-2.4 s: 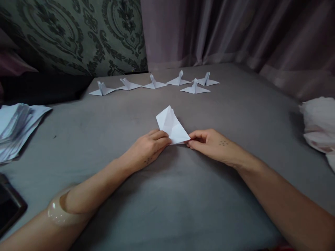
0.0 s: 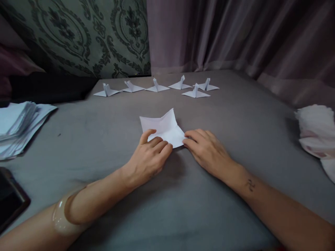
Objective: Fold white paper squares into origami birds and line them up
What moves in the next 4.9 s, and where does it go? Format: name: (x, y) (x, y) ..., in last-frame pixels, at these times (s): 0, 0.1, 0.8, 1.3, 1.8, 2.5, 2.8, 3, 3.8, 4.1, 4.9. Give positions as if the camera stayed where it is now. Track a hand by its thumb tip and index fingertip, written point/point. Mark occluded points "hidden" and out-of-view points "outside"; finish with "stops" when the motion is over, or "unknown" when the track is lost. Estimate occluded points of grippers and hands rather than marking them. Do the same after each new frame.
white origami paper: (165, 130) (165, 130) (166, 129) (170, 128) (173, 127) (173, 126) (173, 126) (174, 125) (168, 119) (166, 126) (171, 125)
left hand: (166, 149)/(170, 151) (167, 149)/(170, 149) (167, 139)/(162, 127) (159, 137)/(168, 129) (170, 144)/(175, 142) (169, 147)/(183, 143) (168, 146)/(187, 143) (169, 144)/(190, 143) (160, 133)/(159, 111) (160, 140)/(165, 143) (171, 131)/(168, 114)
right hand: (188, 144)/(183, 146) (187, 144)/(184, 146) (188, 142)/(182, 144) (185, 146)/(174, 143) (188, 144)/(178, 147) (193, 140)/(195, 146) (196, 136)/(197, 141) (195, 135)/(195, 140) (188, 135)/(181, 134) (187, 138)/(182, 140) (188, 137)/(186, 137)

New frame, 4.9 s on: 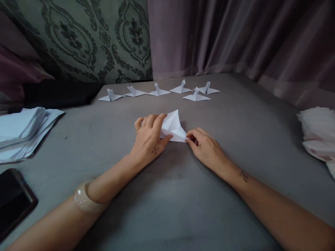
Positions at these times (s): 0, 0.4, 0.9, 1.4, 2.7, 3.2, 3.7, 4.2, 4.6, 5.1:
white origami paper: (172, 128) (170, 127) (173, 127) (176, 128) (178, 127) (180, 126) (178, 128) (179, 121) (184, 119) (186, 125)
left hand: (172, 134)/(168, 118) (160, 137)/(162, 121) (166, 136)/(166, 133) (174, 148)/(178, 142) (188, 155)/(191, 144) (194, 160)/(196, 144) (161, 133)/(170, 117) (169, 128)/(170, 122) (171, 122)/(170, 121) (178, 128)/(174, 126)
right hand: (189, 140)/(186, 140) (191, 144)/(179, 145) (185, 146)/(173, 142) (195, 145)/(184, 147) (205, 134)/(198, 133) (204, 134)/(197, 133) (200, 132)/(194, 128) (202, 122)/(191, 125) (204, 123)/(199, 121) (197, 130)/(198, 121)

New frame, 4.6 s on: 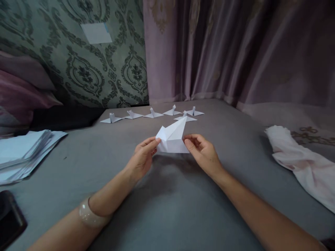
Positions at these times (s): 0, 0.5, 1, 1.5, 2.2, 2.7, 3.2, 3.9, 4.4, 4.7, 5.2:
white origami paper: (172, 137) (173, 142) (175, 147) (174, 153) (171, 161) (173, 159) (171, 159) (175, 149) (178, 154) (179, 154) (172, 147)
left hand: (161, 140)/(161, 140) (167, 145)/(164, 143) (169, 151)/(169, 147) (170, 153)/(169, 152) (174, 151)/(171, 149) (173, 152)/(172, 156) (172, 152)/(169, 154) (176, 154)/(173, 161) (178, 159)/(173, 166) (178, 158)/(174, 168) (161, 138)/(167, 150)
right hand: (186, 140)/(184, 139) (183, 146)/(183, 139) (181, 148)/(179, 144) (180, 150)/(178, 148) (175, 152)/(172, 152) (175, 153)/(176, 148) (178, 157)/(171, 151) (174, 150)/(172, 151) (180, 142)/(178, 145) (182, 140)/(180, 142) (172, 147)/(172, 149)

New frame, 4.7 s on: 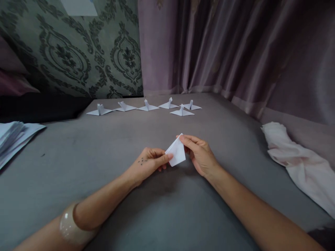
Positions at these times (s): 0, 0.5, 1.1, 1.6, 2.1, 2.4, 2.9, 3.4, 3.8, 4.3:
white origami paper: (176, 151) (168, 144) (153, 134) (156, 149) (156, 149) (156, 148) (155, 146) stops
left hand: (176, 155)/(171, 166) (157, 133)/(163, 147) (148, 140)/(149, 140) (151, 156)/(151, 148) (151, 150)/(152, 149) (149, 144)/(150, 149) (150, 145)/(148, 148) (148, 143)/(148, 146) stops
right hand: (180, 136)/(177, 138) (169, 144)/(169, 145) (156, 138)/(152, 137) (165, 151)/(156, 146) (166, 150)/(157, 147) (161, 144)/(159, 145) (159, 142)/(160, 144) (159, 143)/(160, 147) (159, 142)/(162, 146) (160, 143)/(162, 146)

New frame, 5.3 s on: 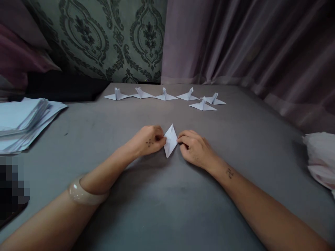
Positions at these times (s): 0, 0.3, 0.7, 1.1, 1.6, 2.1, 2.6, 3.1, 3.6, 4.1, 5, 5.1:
white origami paper: (171, 141) (170, 141) (171, 140) (174, 135) (175, 132) (171, 142) stops
left hand: (164, 139)/(161, 145) (166, 137)/(165, 136) (169, 136)/(166, 136) (172, 131)/(166, 130) (172, 132)/(171, 131) (164, 143)/(167, 146) (169, 142)/(169, 135) (167, 141)/(166, 138) (167, 141)/(169, 133) (164, 140)/(169, 142) (162, 145)/(169, 141) (159, 146)/(169, 142)
right hand: (183, 143)/(176, 145) (176, 139)/(178, 141) (176, 139)/(175, 131) (178, 132)/(178, 127) (178, 131)/(178, 129) (182, 144)/(174, 146) (175, 143)/(178, 134) (176, 143)/(179, 140) (177, 144)/(175, 144) (183, 145)/(176, 146) (182, 149)/(172, 144) (182, 150)/(172, 144)

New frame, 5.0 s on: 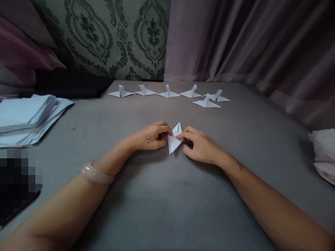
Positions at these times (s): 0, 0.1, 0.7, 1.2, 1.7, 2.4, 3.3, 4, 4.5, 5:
white origami paper: (174, 139) (175, 138) (175, 139) (184, 130) (183, 123) (181, 115) (189, 122) (188, 123) (183, 126) (182, 130)
left hand: (166, 140)/(173, 137) (163, 141)/(173, 138) (164, 138)/(173, 137) (184, 132)/(183, 127) (181, 122)/(180, 121) (180, 121)/(180, 116) (185, 126)/(184, 122) (187, 133)/(184, 129) (184, 128)/(181, 119) (183, 126)/(182, 126)
right hand: (186, 145)/(176, 140) (185, 146)/(176, 139) (182, 139)/(178, 141) (187, 130)/(189, 136) (190, 120)/(194, 117) (187, 125)/(188, 121) (193, 119)/(187, 123) (179, 134)/(182, 127) (184, 128)/(184, 124) (184, 129)/(184, 127)

